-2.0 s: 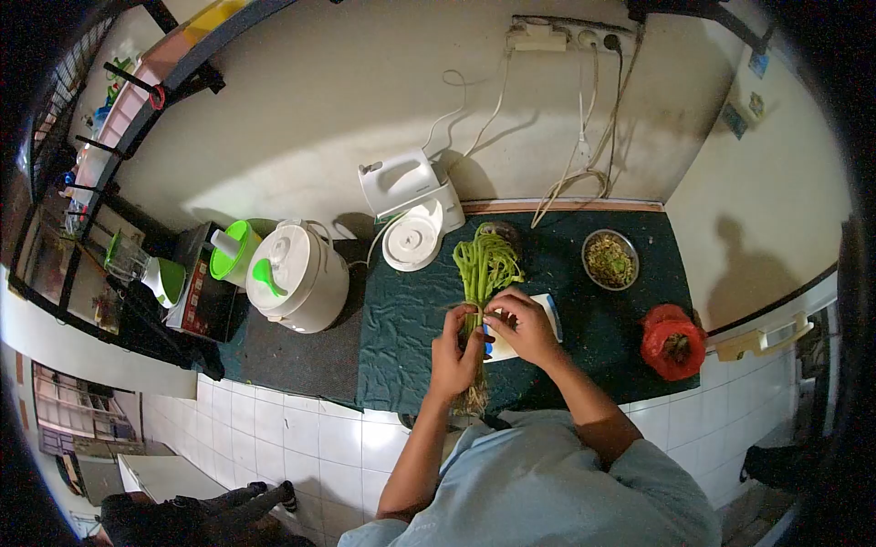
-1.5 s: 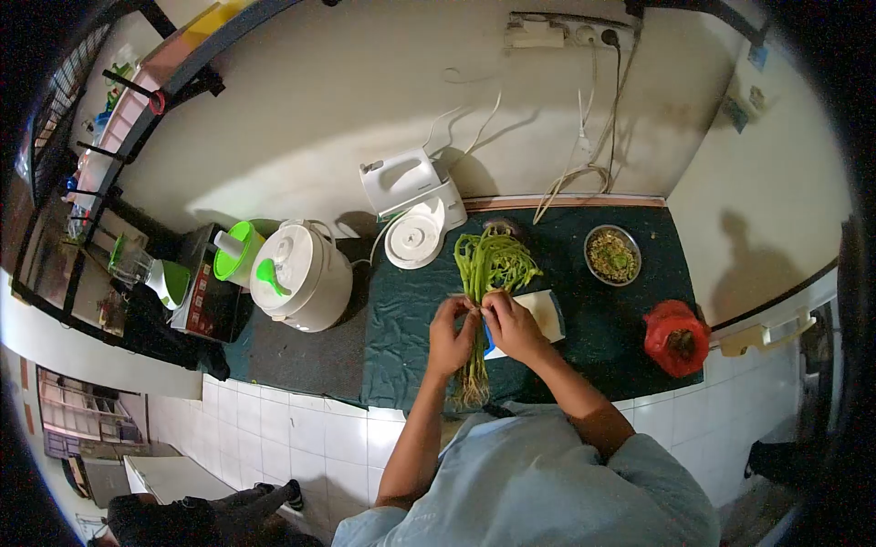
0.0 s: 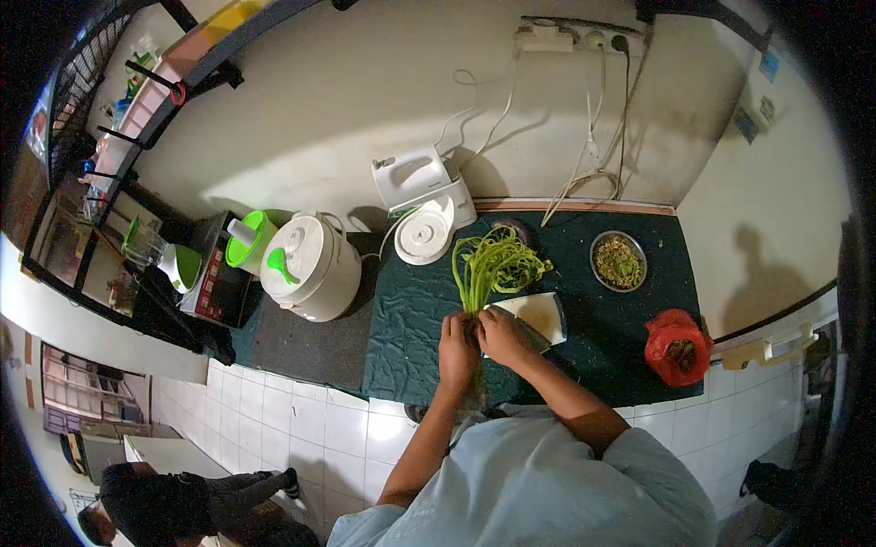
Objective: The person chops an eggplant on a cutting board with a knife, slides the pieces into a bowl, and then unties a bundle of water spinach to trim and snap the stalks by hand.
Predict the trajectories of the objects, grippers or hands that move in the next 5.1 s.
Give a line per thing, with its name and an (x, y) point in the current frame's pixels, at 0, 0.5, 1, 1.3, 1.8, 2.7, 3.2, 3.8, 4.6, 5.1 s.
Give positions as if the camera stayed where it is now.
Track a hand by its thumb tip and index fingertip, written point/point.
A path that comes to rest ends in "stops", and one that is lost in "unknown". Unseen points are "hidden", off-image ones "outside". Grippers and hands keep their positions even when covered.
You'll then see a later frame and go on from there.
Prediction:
bunch of water spinach: (475, 291) (473, 302) (470, 302) (455, 297) (423, 298) (455, 278) (446, 285) (442, 293) (444, 284) (425, 284)
single water spinach stalk: hidden hidden hidden hidden hidden hidden hidden (465, 314) (508, 245) (526, 240)
thin vegetable tie: (475, 319) (476, 335) (477, 334) (498, 316) (532, 299) (676, 351) hidden hidden hidden hidden
left hand: (472, 328)/(468, 319) (459, 338)/(457, 331) (474, 331)/(467, 333) (458, 346)/(454, 349) (422, 349)/(424, 350) (429, 347)/(416, 331) (416, 338)/(411, 327) (451, 348)/(450, 334) (416, 345)/(405, 320) (427, 340)/(404, 321)
right hand: (480, 325)/(485, 322) (486, 318)/(490, 324) (480, 332)/(485, 336) (496, 320)/(498, 322) (548, 307)/(544, 312) (674, 356)/(674, 355) (665, 341)/(668, 344) (510, 316)/(506, 323) (505, 257)/(498, 247) (520, 249)/(514, 238)

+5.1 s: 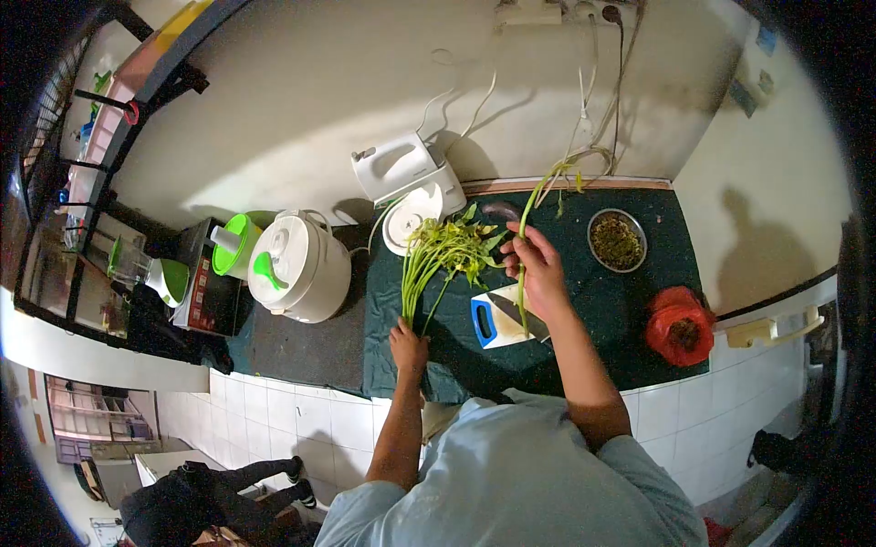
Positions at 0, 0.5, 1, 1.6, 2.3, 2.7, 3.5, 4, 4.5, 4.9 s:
kitchen knife with black handle: (526, 320) (526, 320) (526, 320) (541, 326) (597, 331) (570, 317) (555, 306) (580, 308) stops
single water spinach stalk: (523, 230) (493, 240) (454, 329) (472, 343) (480, 345) (482, 345) (482, 380) (473, 350) (469, 327) (501, 336)
left hand: (425, 336)/(399, 318) (502, 321)/(502, 307) (434, 328)/(434, 319) (462, 347)/(456, 338) (473, 350)/(482, 341) (463, 356)/(480, 344) (482, 379)/(488, 373) (465, 363)/(470, 351) (457, 344)/(457, 335) (492, 340)/(497, 332)
right hand: (517, 240)/(509, 228) (490, 250)/(479, 239) (512, 347)/(513, 341) (563, 364)/(576, 345) (604, 375)/(613, 364) (568, 355)/(578, 353) (554, 336)/(563, 327) (579, 341)/(591, 337) (541, 289)/(544, 284) (598, 327)/(601, 323)

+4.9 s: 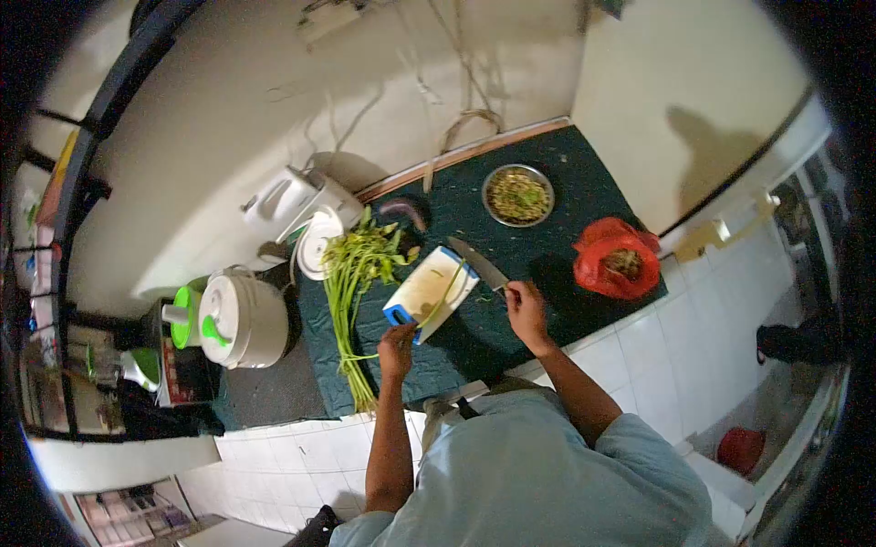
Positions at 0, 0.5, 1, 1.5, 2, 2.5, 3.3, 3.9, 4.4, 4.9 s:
kitchen knife with black handle: (490, 272) (490, 272) (489, 277) (446, 307) (440, 294) (453, 307) (440, 304) (456, 298) (455, 321) (446, 315)
single water spinach stalk: (418, 328) (412, 326) (403, 338) (397, 340) (398, 342) (393, 336) (400, 333) (409, 325) (398, 323) (401, 322)
left hand: (410, 335)/(413, 326) (404, 331)/(403, 323) (425, 328)/(423, 322) (419, 325)/(419, 324) (419, 330)/(420, 329) (417, 317)/(411, 309) (424, 313)/(425, 311) (439, 307)/(437, 298) (415, 325)/(418, 318) (424, 319)/(427, 312)
right hand: (509, 291)/(511, 285) (604, 268)/(613, 253) (502, 309)/(513, 294) (464, 335)/(476, 332) (450, 316)/(461, 313) (471, 331)/(482, 329) (456, 328)/(467, 327) (474, 328)/(484, 327) (474, 346)/(485, 344) (461, 342)/(473, 342)

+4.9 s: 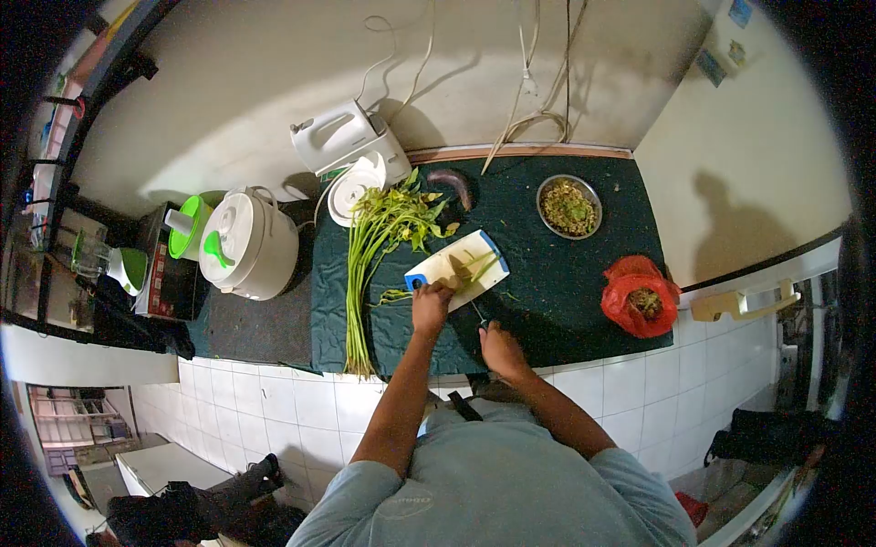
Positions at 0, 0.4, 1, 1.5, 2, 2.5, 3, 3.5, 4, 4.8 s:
kitchen knife with black handle: (472, 299) (472, 287) (489, 306) (470, 310) (466, 303) (529, 281) (569, 276) stops
single water spinach stalk: (424, 293) (425, 301) (426, 298) (429, 298) (427, 293) (439, 291) (462, 295) (491, 280) (509, 254) (503, 265)
left hand: (449, 297)/(453, 290) (440, 311)/(448, 300) (429, 298)/(430, 291) (442, 303)/(446, 296) (437, 292)/(436, 289) (435, 294)/(439, 290) (456, 306)/(461, 299) (449, 276)/(451, 274) (411, 232)/(419, 217) (449, 219)/(436, 197)
right hand: (481, 330)/(491, 334) (474, 309)/(486, 308) (500, 339)/(510, 341) (482, 340)/(494, 342) (479, 336)/(491, 333) (522, 320)/(533, 308) (466, 295)/(465, 293) (489, 280)/(491, 281) (506, 268)/(508, 264) (501, 274)/(507, 268)

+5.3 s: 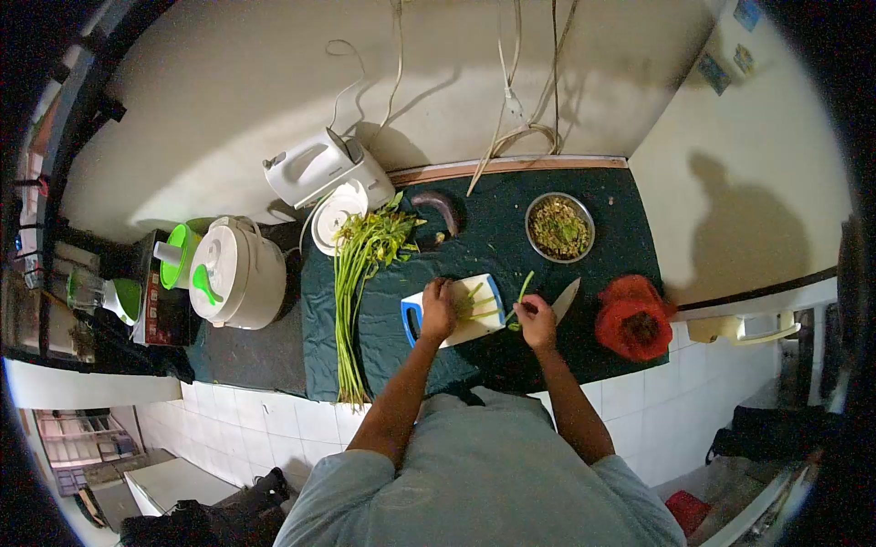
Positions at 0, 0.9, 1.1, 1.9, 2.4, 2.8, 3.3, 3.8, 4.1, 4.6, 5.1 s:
single water spinach stalk: (520, 298) (489, 315) (470, 306) (427, 295) (415, 294) (441, 303) (429, 300) (398, 292) (395, 294) (429, 309) (435, 305)
left hand: (449, 296)/(446, 279) (479, 323)/(483, 310) (470, 317)/(473, 309) (429, 304)/(428, 299) (413, 300)/(416, 295) (438, 317)/(433, 305) (433, 324)/(430, 315) (411, 308)/(411, 302) (412, 310)/(415, 309) (427, 333)/(423, 324) (427, 313)/(429, 307)
right hand: (514, 304)/(521, 300) (493, 330)/(494, 323) (480, 322)/(482, 319) (476, 271)/(479, 268) (443, 281)/(445, 269) (451, 324)/(453, 322) (444, 330)/(447, 325) (455, 292)/(454, 290) (447, 251)/(448, 246) (477, 310)/(479, 303) (521, 374)/(530, 367)

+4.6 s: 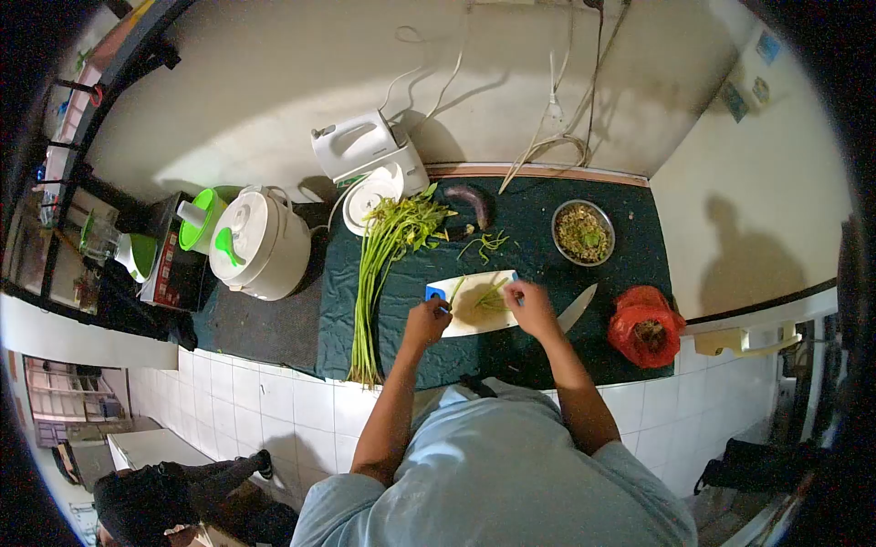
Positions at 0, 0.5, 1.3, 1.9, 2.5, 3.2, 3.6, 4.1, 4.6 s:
single water spinach stalk: hidden hidden hidden hidden (359, 306) (339, 354) (378, 346) (394, 330) (390, 336)
cut green stem pieces: (489, 297) (489, 297) (489, 297) (489, 297) (489, 297) (489, 297) (489, 297) (491, 296) (466, 271)
left hand: (452, 315)/(448, 306) (451, 297)/(453, 293) (373, 357)/(361, 347) (352, 333)/(345, 321) (408, 379)/(415, 364) (333, 340)/(340, 326) (369, 340)/(366, 331) (368, 326)/(369, 321) (358, 335)/(361, 330)
right hand: (504, 295)/(506, 290) (536, 366)/(546, 360) (504, 368)/(512, 365) (472, 373)/(481, 367) (388, 351)/(388, 337) (444, 392)/(451, 383) (464, 386)/(470, 379) (506, 304)/(486, 281) (480, 275)/(474, 268)

